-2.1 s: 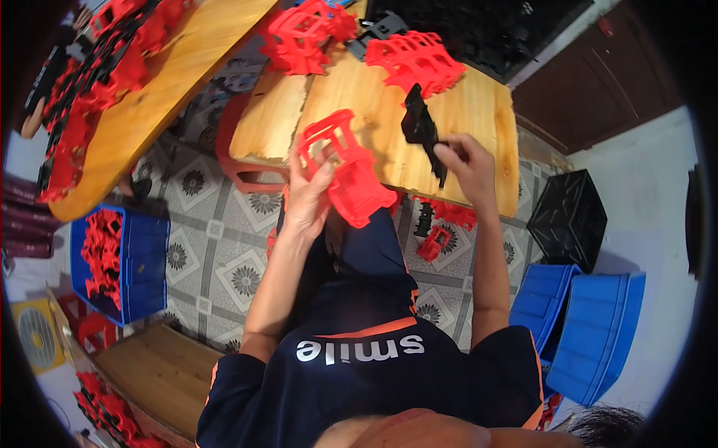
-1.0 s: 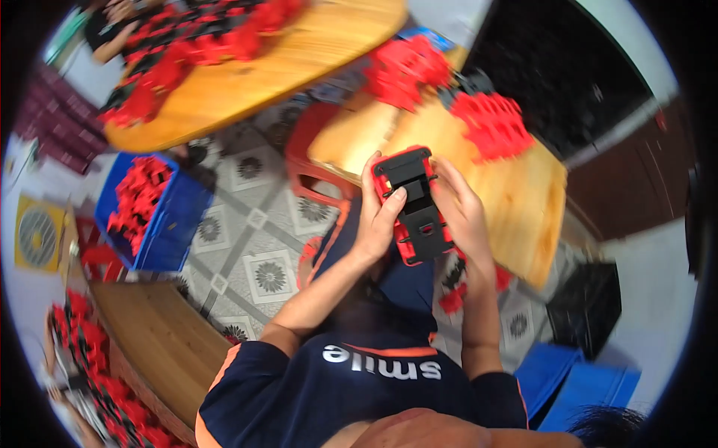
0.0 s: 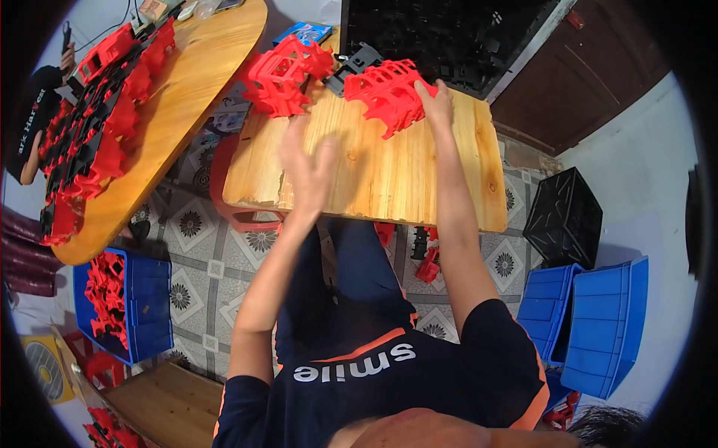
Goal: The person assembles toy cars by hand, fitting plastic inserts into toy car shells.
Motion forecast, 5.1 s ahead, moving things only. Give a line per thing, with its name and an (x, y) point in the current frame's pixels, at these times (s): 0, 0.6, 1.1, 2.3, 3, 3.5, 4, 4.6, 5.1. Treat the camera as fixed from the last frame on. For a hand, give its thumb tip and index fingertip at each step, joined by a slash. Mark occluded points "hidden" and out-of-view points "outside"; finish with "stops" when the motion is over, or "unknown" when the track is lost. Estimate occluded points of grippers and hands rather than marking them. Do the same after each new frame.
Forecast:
red toy car shell: (381, 87) (347, 109) (321, 191) (306, 194) (265, 201) (90, 237) (88, 199) (76, 196) (85, 200)
black plastic insert: (353, 66) (353, 66) (353, 66) (318, 179) (285, 203) (73, 230) (73, 197) (62, 192) (71, 194)
red toy car shell: (393, 101) (399, 119) stops
red toy car shell: (401, 113) (409, 128) (399, 142) stops
group of red and black toy cars: (101, 123) (101, 123) (101, 123) (101, 123) (101, 123) (101, 123) (93, 138) (79, 145) (84, 134)
left hand: (331, 141)/(302, 118) (353, 162)/(354, 156) (306, 169)/(305, 156) (288, 183)/(276, 161) (263, 202)/(217, 175) (54, 252)/(63, 252) (56, 213)/(48, 229) (48, 201)/(40, 207) (54, 204)/(53, 205)
right hand: (417, 84)/(439, 80) (425, 105)/(446, 99) (327, 139)/(313, 139) (333, 203)/(339, 186) (311, 222)/(300, 176) (198, 198)/(189, 151) (100, 109)/(129, 75) (82, 117)/(109, 87) (95, 119)/(112, 100)

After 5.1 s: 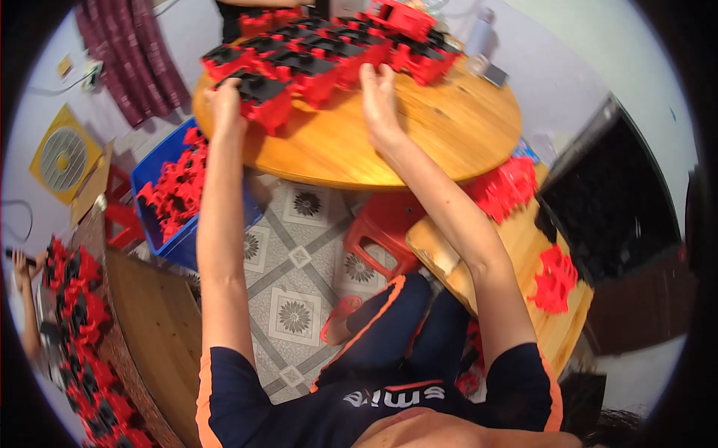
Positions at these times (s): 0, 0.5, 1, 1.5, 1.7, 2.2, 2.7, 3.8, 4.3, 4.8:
red toy car shell: (554, 279) (554, 279) (536, 274) (537, 276) (573, 297) (512, 300) (509, 298) (503, 316) (449, 131) (414, 75)
black plastic insert: hidden (581, 269) (581, 269) (581, 269) (581, 269) (574, 268) (561, 280) (509, 319) (457, 113) (411, 56)
red toy car shell: (553, 291) (553, 291) (525, 284) (525, 269) (513, 249) (544, 247) stops
left hand: (233, 76)/(228, 75) (233, 107)/(196, 109) (522, 247)/(526, 254) (531, 243)/(521, 244) (518, 221)/(514, 231) (516, 275)/(514, 264) (495, 273)/(493, 258) (509, 308)/(499, 265) (432, 94)/(401, 86) (372, 41)/(359, 55)
right hand: (366, 64)/(378, 62) (538, 266)/(563, 261) (543, 299)/(539, 293) (545, 282)/(543, 285) (576, 301)/(575, 305) (584, 250)/(586, 240) (564, 290)/(565, 291) (520, 294)/(522, 282) (537, 214)/(540, 168) (545, 278)/(552, 272)

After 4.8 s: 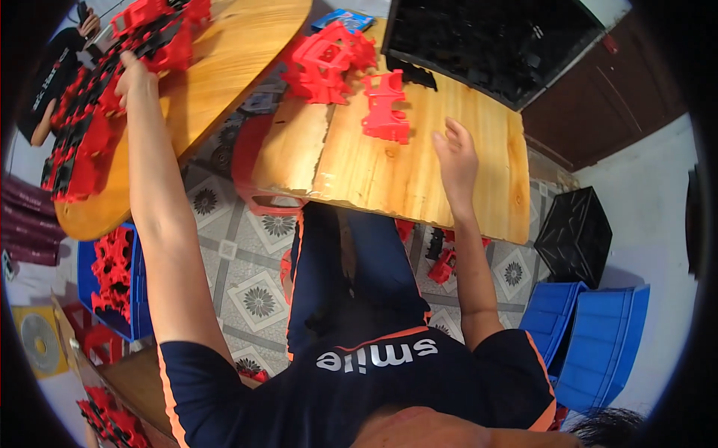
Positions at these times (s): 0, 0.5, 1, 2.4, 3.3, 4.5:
red toy car shell: (163, 50) (140, 61) (140, 61) hidden hidden hidden
red toy car shell: (385, 106) (352, 138) (326, 155) (320, 176) (120, 113) (120, 113)
black plastic insert: (412, 74) (412, 74) (392, 88) (328, 172) (103, 103) (103, 103)
red toy car shell: (317, 72) (317, 72) (317, 72) (317, 72) (305, 72) (397, 177)
red toy car shell: (330, 58) (330, 58) (330, 58) (330, 58) (318, 56) (380, 120)
red toy car shell: (351, 47) (351, 47) (351, 47) (351, 47) (343, 46) (312, 68)
left hand: (111, 63)/(113, 81) (357, 144)/(316, 125) (300, 157)/(294, 144) (340, 185)/(275, 150) (211, 107)/(168, 106) (368, 142)/(389, 140)
right hand: (425, 131)/(432, 118) (380, 150)/(370, 136) (400, 101)/(404, 93) (350, 169)/(344, 120) (314, 75)/(325, 53) (433, 29)/(441, 12)

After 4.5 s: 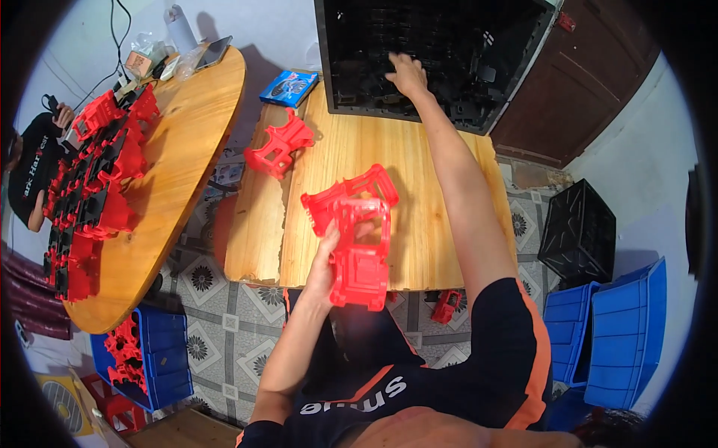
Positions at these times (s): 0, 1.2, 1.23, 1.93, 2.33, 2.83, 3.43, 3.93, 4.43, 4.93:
red toy car shell: (360, 253) (336, 269) (334, 268) (318, 296) (275, 310) (101, 289) (98, 267) hidden hidden hidden
black plastic insert: hidden (423, 231) (411, 234) (319, 296) (279, 317) (80, 297) (77, 267) hidden hidden hidden
red toy car shell: (350, 193) (350, 193) (350, 193) (350, 193) (350, 193) (350, 193) (350, 193) (394, 261) (336, 233) (323, 247)
black plastic insert: hidden (401, 132) (401, 132) (401, 132) (401, 132) (401, 132) (401, 132) (401, 132) (382, 159) (328, 241)
left hand: (325, 224)/(351, 213) (306, 264)/(299, 225) (310, 269)/(296, 225) (324, 284)/(276, 241) (269, 284)/(241, 260) (111, 266)/(78, 272) (196, 250)/(139, 256) (361, 265)/(360, 229) (292, 228)/(306, 211) (280, 240)/(304, 213)
right hand: (388, 74)/(392, 53) (436, 221)/(433, 216) (433, 233)/(430, 228) (342, 303)/(359, 297) (314, 285)/(310, 231) (99, 240)/(119, 230) (295, 160)/(309, 137) (368, 169)/(362, 161) (397, 178)/(402, 161) (349, 267)/(356, 247)

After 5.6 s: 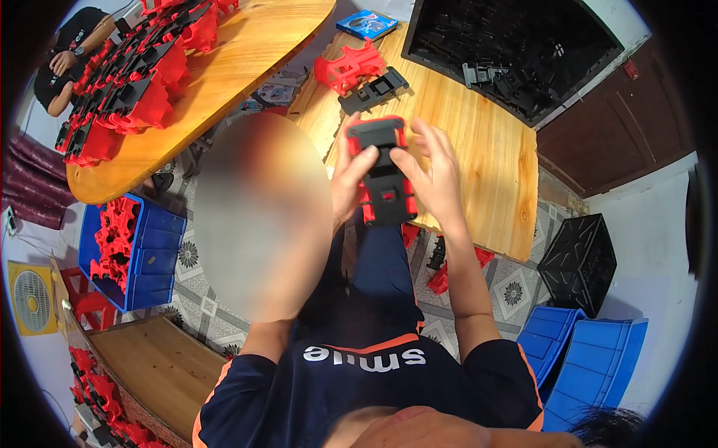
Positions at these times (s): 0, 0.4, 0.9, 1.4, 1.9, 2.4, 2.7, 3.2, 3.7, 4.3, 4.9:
red toy car shell: (380, 170) (278, 147) (70, 175) (74, 167) (74, 174) (77, 157) (72, 168) (62, 181) (72, 165) stops
black plastic insert: (383, 172) (294, 156) (58, 170) (62, 169) (62, 170) (64, 153) (59, 163) (52, 175) (60, 161) stops
red toy car shell: (349, 67) (349, 67) (349, 67) (349, 67) (347, 70) (436, 130) (424, 135) (424, 135) (424, 135) (401, 175) (401, 189)
black plastic insert: (374, 91) (374, 91) (374, 91) (374, 91) (374, 91) (374, 91) (374, 91) (364, 60) (468, 112) (429, 165) (414, 187)
left hand: (374, 148)/(358, 117) (282, 159)/(208, 123) (51, 171)/(53, 167) (73, 157)/(80, 154) (54, 169)/(56, 166) (60, 152)/(67, 145) (47, 171)/(56, 159) (38, 204)/(42, 206) (411, 171)/(392, 163) (399, 166)/(382, 137) (417, 186)/(392, 140)
right hand: (397, 145)/(416, 126) (317, 201)/(321, 127) (363, 191)/(356, 162) (386, 129)/(390, 114) (335, 78)/(337, 65) (405, 147)/(425, 145) (373, 93)/(387, 96) (365, 64)/(374, 57) (475, 114)/(471, 115) (447, 195)/(441, 175) (437, 165)/(447, 140)

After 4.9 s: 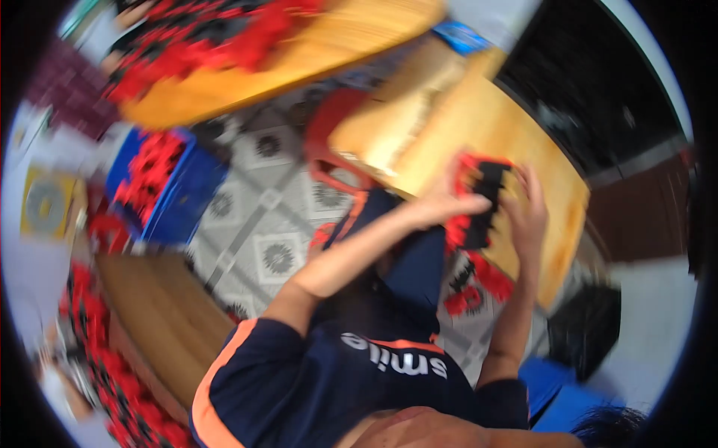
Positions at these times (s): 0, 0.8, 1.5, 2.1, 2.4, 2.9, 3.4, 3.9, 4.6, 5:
red toy car shell: (469, 202) outside outside outside outside outside outside hidden hidden hidden
black plastic insert: (485, 204) outside outside outside outside outside hidden hidden hidden hidden
large black plastic crate: (589, 90) (589, 90) (589, 90) (592, 90) (567, 64) (558, 73) (536, 109) (540, 101) (549, 84) (549, 84)
gray plastic insert: hidden hidden hidden hidden hidden (439, 176) (439, 176) (463, 162) hidden hidden
black plastic insert: hidden hidden hidden hidden hidden (418, 80) (418, 80) (439, 127) hidden hidden
black plastic insert: hidden hidden hidden hidden hidden (422, 263) (422, 263) (422, 263) (439, 240) (574, 260)
left hand: (485, 204)/(471, 153) (399, 120)/(366, 72) (471, 170)/(472, 139) outside outside (483, 53)/(472, 31) (509, 103)/(496, 80) (453, 136)/(440, 96) (420, 241)/(437, 231) (519, 180)/(544, 164)
right hand: (506, 190)/(521, 170) outside (586, 97)/(601, 101) (646, 145)/(650, 147) (636, 121)/(638, 123) (626, 126)/(632, 132) (575, 147)/(574, 146) (461, 216)/(468, 199) (418, 251)/(421, 240) (546, 281)/(563, 283)

